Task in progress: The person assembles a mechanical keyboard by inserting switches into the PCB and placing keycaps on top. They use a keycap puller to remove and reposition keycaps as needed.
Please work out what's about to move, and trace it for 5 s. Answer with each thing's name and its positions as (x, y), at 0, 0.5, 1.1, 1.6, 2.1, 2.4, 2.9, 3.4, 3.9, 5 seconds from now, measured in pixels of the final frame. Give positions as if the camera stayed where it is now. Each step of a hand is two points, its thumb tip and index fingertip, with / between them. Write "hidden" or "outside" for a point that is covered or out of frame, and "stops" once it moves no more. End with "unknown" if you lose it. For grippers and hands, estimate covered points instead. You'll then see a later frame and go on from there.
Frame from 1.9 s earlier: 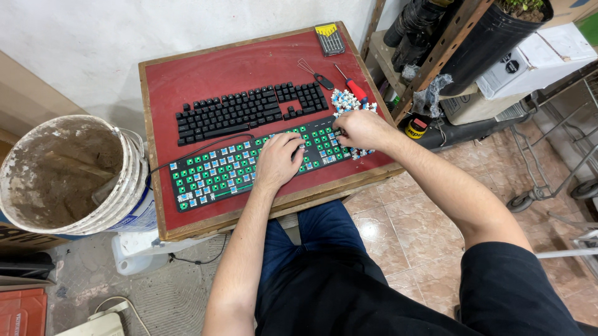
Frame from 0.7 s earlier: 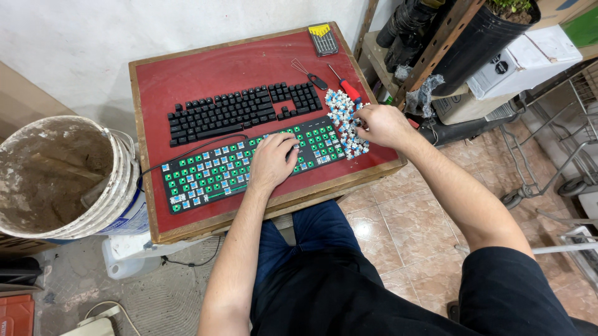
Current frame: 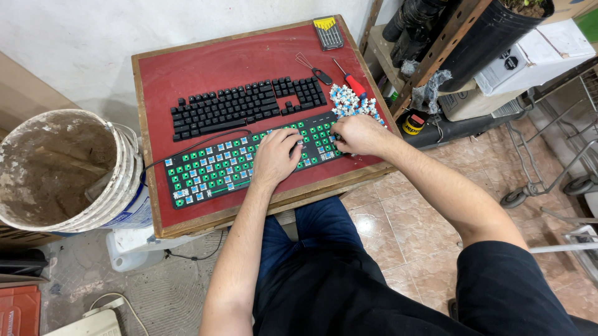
small black switch puller: (336, 137) (353, 128) (345, 137) (328, 145) (326, 147) (324, 148) (363, 117) (335, 149) (331, 155) (328, 136)
blue and white key switch: (333, 138) (347, 128) hidden hidden hidden hidden hidden hidden hidden hidden
blue and white key switch: hidden hidden hidden (320, 150) (320, 150) (321, 149) (358, 116) hidden hidden hidden
right hand: (337, 143)/(334, 131) (351, 131)/(350, 125) (346, 144)/(342, 132) (329, 151)/(325, 140) (327, 155)/(324, 143) (327, 156)/(328, 147) (358, 122)/(357, 111) (335, 155)/(331, 143) (330, 162)/(331, 153) (327, 143)/(323, 130)

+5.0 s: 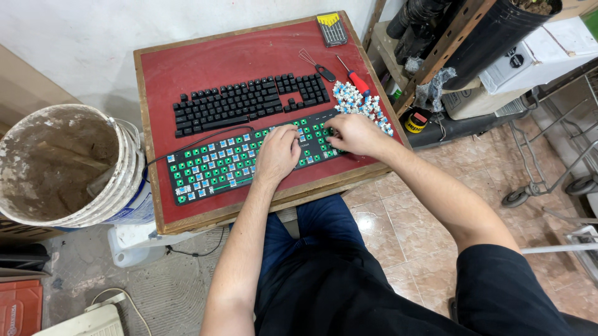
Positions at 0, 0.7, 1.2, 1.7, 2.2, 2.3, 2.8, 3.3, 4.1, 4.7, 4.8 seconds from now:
small black switch puller: (331, 133) (308, 133) (303, 137) (371, 114) (344, 122) (330, 128) (306, 130) (336, 120) (319, 130) (295, 133) (293, 135)
blue and white key switch: hidden (301, 138) (300, 138) (366, 119) hidden hidden hidden hidden hidden hidden hidden
blue and white key switch: hidden hidden hidden hidden hidden hidden (300, 133) (330, 120) hidden hidden hidden
left hand: (296, 141)/(298, 137) (291, 139)/(297, 133) (292, 138)/(296, 135) (294, 138)/(297, 136) (292, 137)/(296, 135) (288, 139)/(294, 136) (289, 142)/(294, 137) (288, 142)/(294, 137) (284, 139)/(290, 134) stops
right hand: (330, 139)/(326, 127) (311, 143)/(310, 128) (309, 143)/(308, 135) (369, 119)/(370, 108) (342, 130)/(337, 115) (328, 135)/(323, 122) (305, 136)/(306, 127) (335, 126)/(331, 115) (319, 139)/(315, 124) (298, 140)/(299, 131) (298, 141)/(300, 132)

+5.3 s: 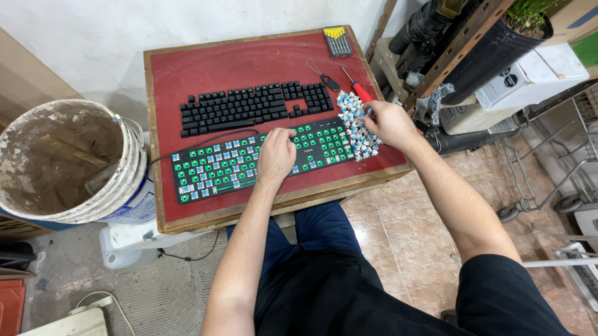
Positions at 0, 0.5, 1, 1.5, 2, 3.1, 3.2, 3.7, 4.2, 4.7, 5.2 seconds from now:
small black switch puller: (369, 113) (354, 116) (317, 160) (334, 144) (371, 123) (281, 130) (279, 131) (294, 125) (362, 110) (292, 138) (283, 149)
blue and white key switch: (312, 165) (312, 165) (312, 165) (328, 145) (367, 122) hidden hidden hidden hidden hidden hidden
blue and white key switch: hidden hidden hidden hidden hidden (275, 133) (274, 134) (288, 124) (358, 109) hidden hidden
left hand: (286, 142)/(294, 136) (285, 140)/(293, 134) (284, 141)/(292, 136) (285, 140)/(292, 136) (286, 141)/(293, 137) (262, 150)/(261, 141) stops
right hand: (363, 119)/(363, 106) (348, 123)/(345, 109) (317, 168)/(317, 158) (333, 151)/(331, 139) (366, 130)/(364, 118) (280, 137)/(278, 128) (279, 135)/(278, 127) (293, 130)/(291, 118) (357, 114)/(357, 102) (288, 146)/(286, 130) (281, 155)/(277, 142)

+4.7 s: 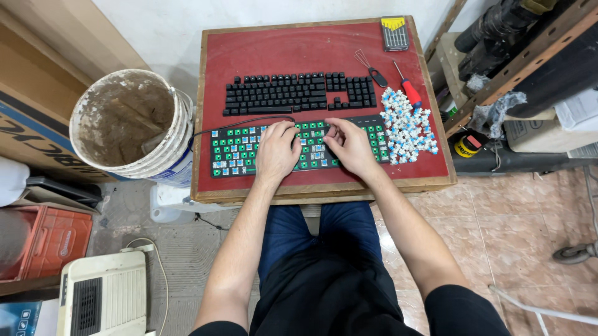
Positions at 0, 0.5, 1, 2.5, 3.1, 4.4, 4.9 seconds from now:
small black switch puller: (330, 131) (319, 141) (327, 144) (351, 144) (326, 153) (333, 148) (401, 130)
blue and white key switch: hidden hidden hidden (320, 154) (319, 154) (326, 147) (396, 128)
right hand: (325, 139)/(325, 122) (316, 147)/(314, 134) (327, 153)/(322, 138) (348, 151)/(347, 137) (324, 158)/(320, 146) (333, 153)/(331, 140) (394, 135)/(396, 121)

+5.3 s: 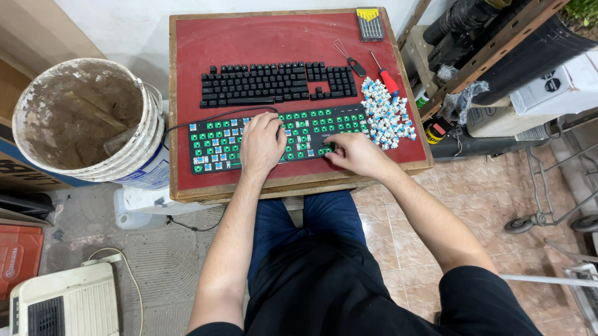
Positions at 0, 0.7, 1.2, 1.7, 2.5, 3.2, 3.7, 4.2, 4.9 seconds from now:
small black switch puller: (332, 147) (332, 140) (387, 113) (314, 129) (306, 133) (281, 130) (282, 126) (284, 131) (268, 114)
blue and white key switch: (310, 152) (324, 140) (385, 110) hidden hidden hidden hidden hidden hidden
blue and white key switch: hidden hidden hidden hidden hidden (284, 134) (284, 134) (285, 134) (273, 115)
left hand: (282, 129)/(281, 124) (282, 129)/(281, 124) (283, 130)/(282, 125) (283, 131)/(282, 126) (311, 143)/(308, 142) (282, 137)/(271, 136) (280, 137)/(273, 134) (281, 141)/(274, 139) (270, 123)/(264, 123)
right hand: (329, 155)/(325, 142) (330, 146)/(326, 135) (380, 117)/(384, 103) (316, 128)/(312, 121) (316, 137)/(310, 136) (310, 146)/(318, 130) (310, 146)/(318, 131) (311, 146)/(318, 131) (298, 94)/(271, 93)

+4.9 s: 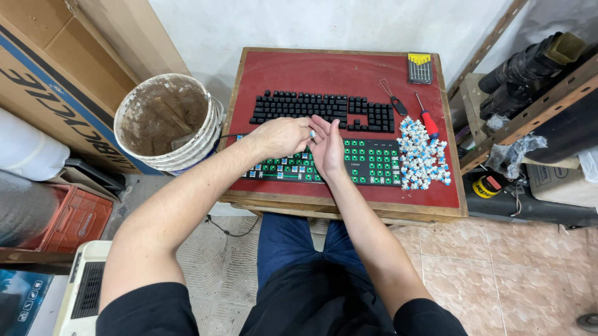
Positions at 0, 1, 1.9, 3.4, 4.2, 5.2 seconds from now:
small black switch puller: (308, 133) (302, 137) (308, 135) (333, 119) (327, 117) (306, 142)
blue and white key switch: (312, 134) (341, 128) (342, 130) (341, 129) hidden (343, 130)
blue and white key switch: hidden hidden (307, 140) (339, 120) hidden hidden
left hand: (308, 142)/(303, 140) (302, 145)/(296, 141) (303, 140)/(297, 139) (332, 128)/(327, 124) (327, 121)/(318, 119) (300, 151)/(294, 149)
right hand: (337, 119)/(314, 116) (357, 108)/(336, 110) (361, 109)/(338, 111) (356, 110)/(336, 113) (339, 114)/(329, 115) (353, 111)/(337, 114)

